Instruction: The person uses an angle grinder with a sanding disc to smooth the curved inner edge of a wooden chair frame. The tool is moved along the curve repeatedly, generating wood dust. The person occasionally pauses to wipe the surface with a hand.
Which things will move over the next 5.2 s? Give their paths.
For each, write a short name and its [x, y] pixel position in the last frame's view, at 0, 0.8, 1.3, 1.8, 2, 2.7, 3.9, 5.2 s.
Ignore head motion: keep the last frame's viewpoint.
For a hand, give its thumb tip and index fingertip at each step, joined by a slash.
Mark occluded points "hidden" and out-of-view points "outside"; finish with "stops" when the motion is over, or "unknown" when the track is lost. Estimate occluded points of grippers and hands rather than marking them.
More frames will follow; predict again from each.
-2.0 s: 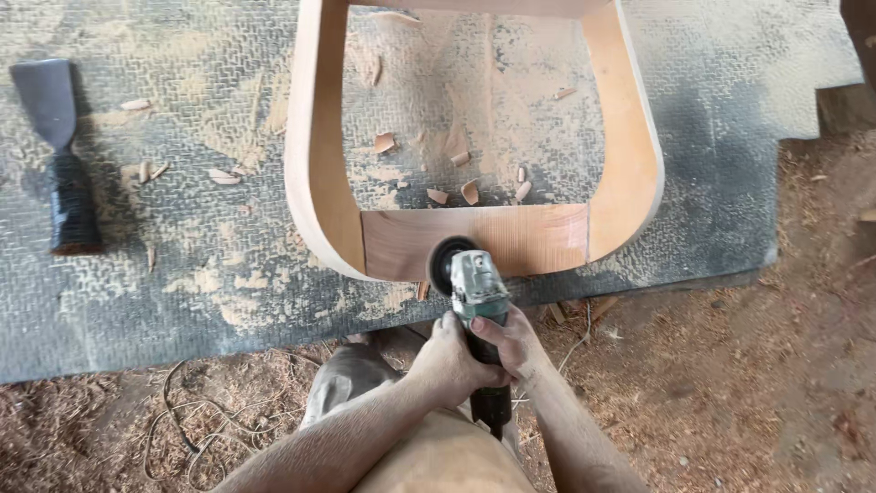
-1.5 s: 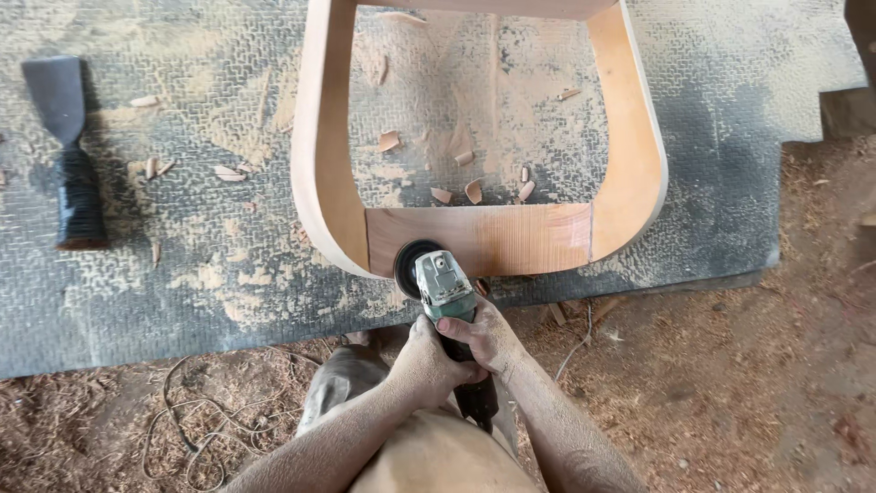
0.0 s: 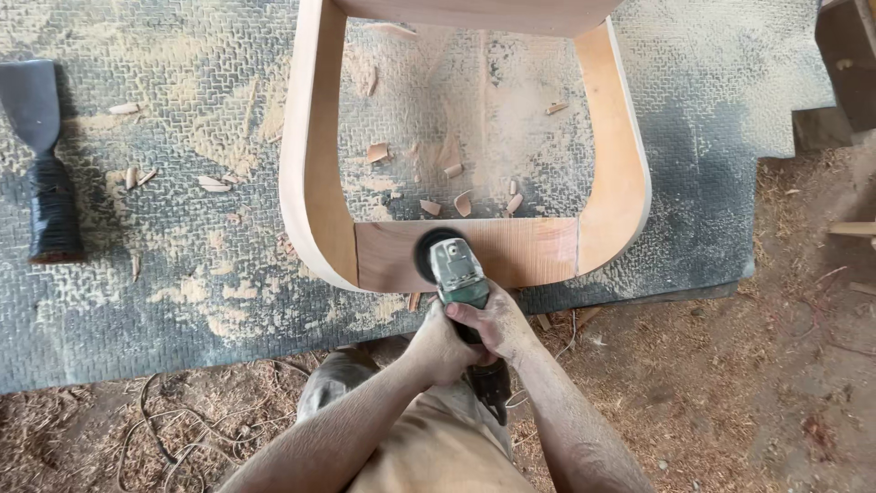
green angle grinder with sanding disc: [464, 297] [473, 291] [470, 282] [500, 282] [491, 282] [464, 273] [498, 304] [531, 281]
left hand: [494, 358]/[485, 322] [494, 358]/[444, 307] [494, 341]/[479, 315] [499, 346]/[502, 326] [493, 348]/[488, 306] [484, 332]/[451, 295] [537, 367]/[512, 298] [551, 343]/[547, 295]
right hand: [446, 313]/[456, 289] [458, 301]/[456, 283] [449, 293]/[456, 276] [476, 285]/[514, 283] [472, 290]/[486, 277] [443, 283]/[457, 268] [480, 319]/[501, 295] [509, 283]/[532, 275]

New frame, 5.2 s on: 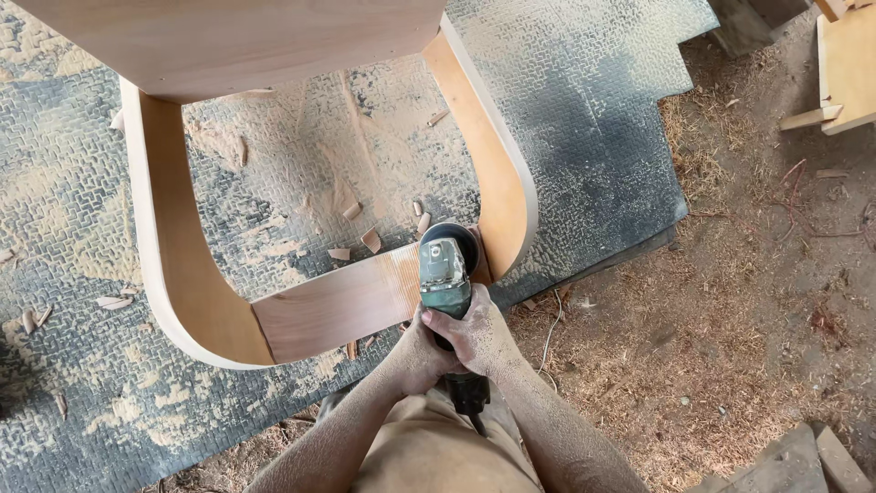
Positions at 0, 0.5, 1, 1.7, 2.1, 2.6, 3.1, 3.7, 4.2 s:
green angle grinder with sanding disc: [446, 301] [442, 297] [444, 302] [442, 302] [416, 305] [433, 305] [445, 298] [419, 321] [453, 317]
left hand: [474, 362]/[465, 312] [473, 357]/[464, 326] [474, 361]/[456, 302] [472, 361]/[462, 326] [450, 358]/[407, 321] [462, 364]/[455, 316] [470, 356]/[465, 315] [459, 373]/[419, 322] [481, 378]/[465, 320]
right hand: [422, 312]/[456, 289] [421, 312]/[452, 290] [421, 316]/[453, 290] [422, 315]/[450, 291] [399, 320]/[400, 297] [412, 318]/[442, 292] [424, 311]/[458, 286] [403, 338]/[423, 303] [431, 329]/[460, 305]

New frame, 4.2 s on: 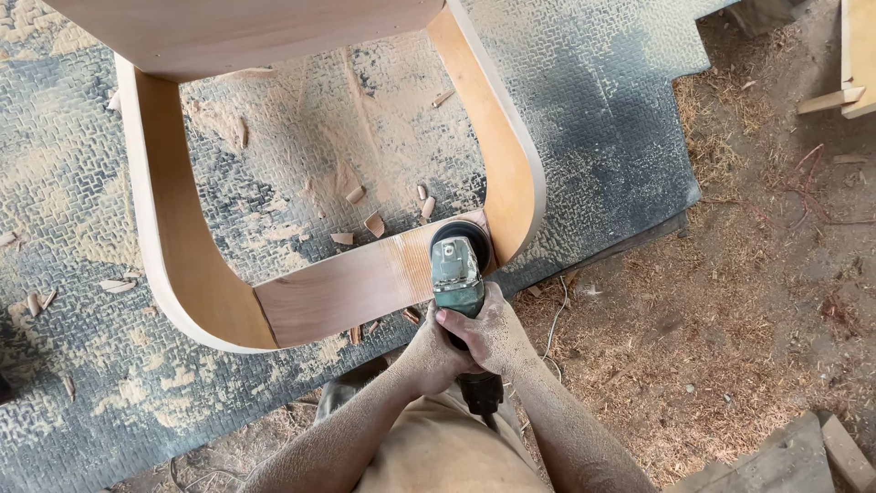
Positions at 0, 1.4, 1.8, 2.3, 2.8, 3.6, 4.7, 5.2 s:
green angle grinder with sanding disc: [460, 301] [446, 305] [413, 310] [463, 315] [456, 317] [469, 312] [470, 320] [460, 330]
left hand: [487, 362]/[472, 304] [484, 360]/[443, 306] [448, 361]/[406, 327] [492, 372]/[475, 319] [491, 374]/[474, 324] [501, 374]/[500, 329] [507, 378]/[501, 337] [472, 353]/[489, 328]
right hand: [438, 313]/[468, 290] [432, 319]/[439, 293] [403, 328]/[395, 299] [440, 327]/[476, 300] [443, 331]/[456, 302] [451, 321]/[470, 295] [449, 334]/[482, 301] [441, 345]/[451, 318]

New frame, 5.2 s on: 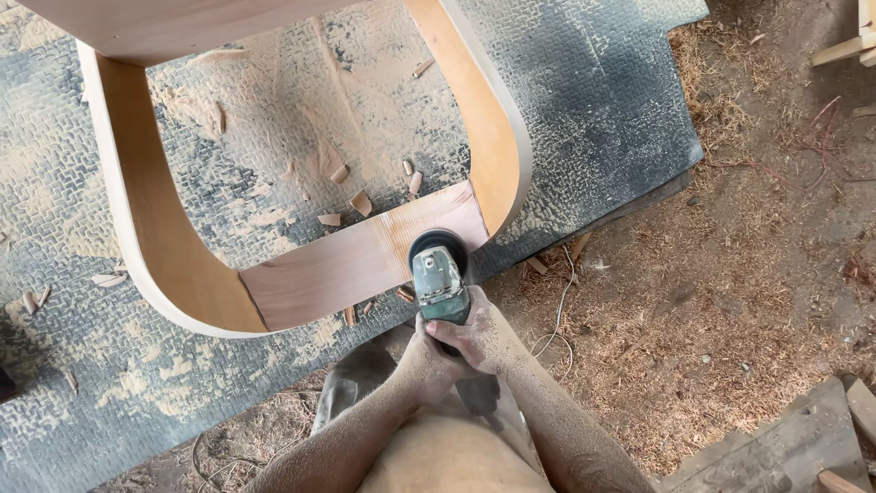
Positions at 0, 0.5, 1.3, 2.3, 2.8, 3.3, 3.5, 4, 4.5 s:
green angle grinder with sanding disc: [446, 311] [454, 301] [430, 311] [443, 286] [417, 297] [445, 268] [446, 269] [434, 274] [413, 286]
left hand: [456, 333]/[474, 307] [490, 356]/[486, 319] [461, 364]/[438, 322] [471, 345]/[460, 297] [454, 348]/[415, 299] [470, 328]/[450, 259] [470, 331]/[460, 266] [461, 335]/[450, 297] [447, 341]/[432, 305]
right hand: [429, 327]/[441, 300] [437, 315]/[469, 285] [415, 327]/[426, 294] [432, 298]/[445, 273] [412, 313]/[403, 287] [423, 278]/[459, 254] [424, 281]/[463, 258] [421, 285]/[436, 264] [401, 300]/[394, 274]

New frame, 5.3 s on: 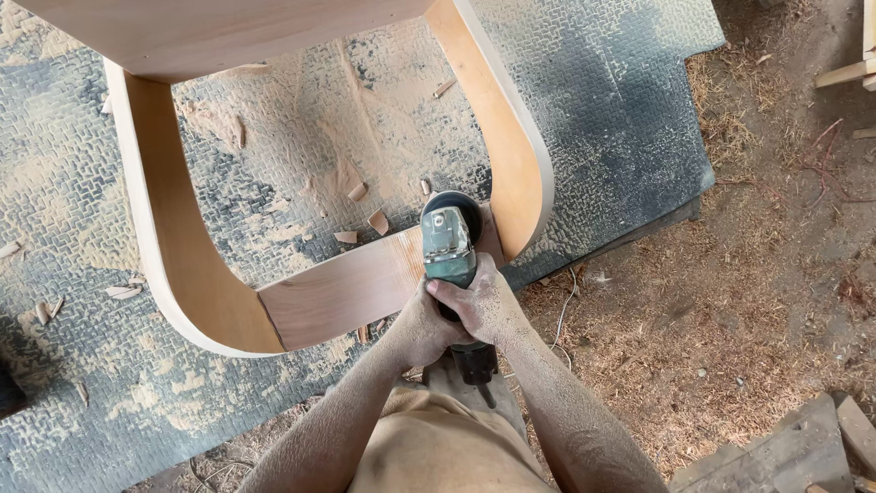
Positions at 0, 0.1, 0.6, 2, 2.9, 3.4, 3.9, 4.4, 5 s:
green angle grinder with sanding disc: [450, 274] [449, 276] [451, 271] [430, 296] [412, 299] [415, 310] [455, 298] [416, 311] [461, 300]
left hand: [481, 334]/[467, 277] [481, 335]/[469, 285] [477, 329]/[467, 277] [462, 352]/[446, 299] [445, 357]/[400, 307] [453, 369]/[429, 305] [475, 368]/[443, 295] [453, 371]/[395, 320] [478, 367]/[456, 307]
right hand: [432, 286]/[469, 264] [429, 286]/[462, 263] [431, 282]/[465, 260] [413, 307]/[437, 277] [401, 309]/[409, 288] [399, 327]/[412, 294] [435, 310]/[463, 287] [407, 331]/[403, 304] [444, 314]/[474, 291]

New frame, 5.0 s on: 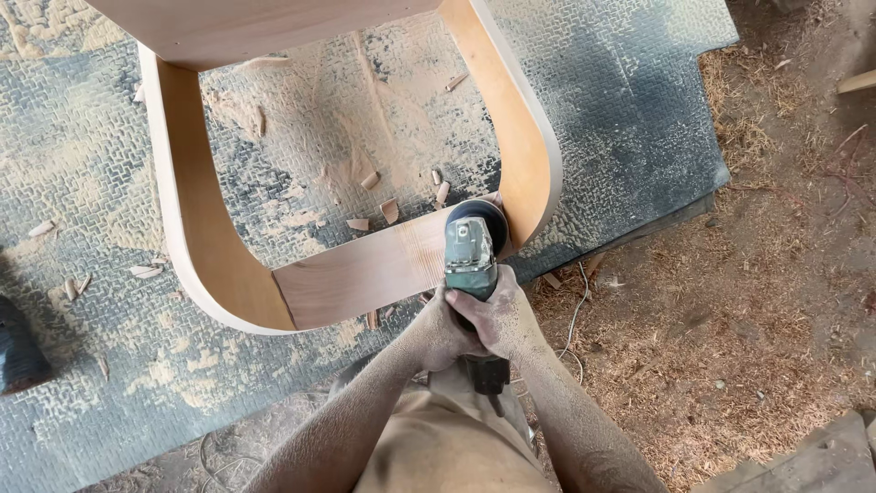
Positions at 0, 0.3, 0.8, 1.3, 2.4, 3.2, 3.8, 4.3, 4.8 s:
green angle grinder with sanding disc: [471, 283] [454, 289] [424, 295] [462, 295] [418, 314] [468, 302] [431, 318] [474, 299] [462, 315]
left hand: [486, 350]/[466, 290] [481, 338]/[451, 286] [452, 355]/[407, 308] [479, 366]/[454, 282] [454, 371]/[405, 325] [494, 367]/[459, 301] [463, 377]/[404, 337] [496, 367]/[479, 286] [491, 377]/[450, 318]
right hand: [453, 296]/[484, 275] [439, 300]/[459, 276] [413, 308]/[405, 286] [443, 308]/[470, 283] [417, 330]/[399, 310] [453, 314]/[464, 293] [428, 338]/[412, 316] [455, 310]/[477, 289] [442, 330]/[438, 316]

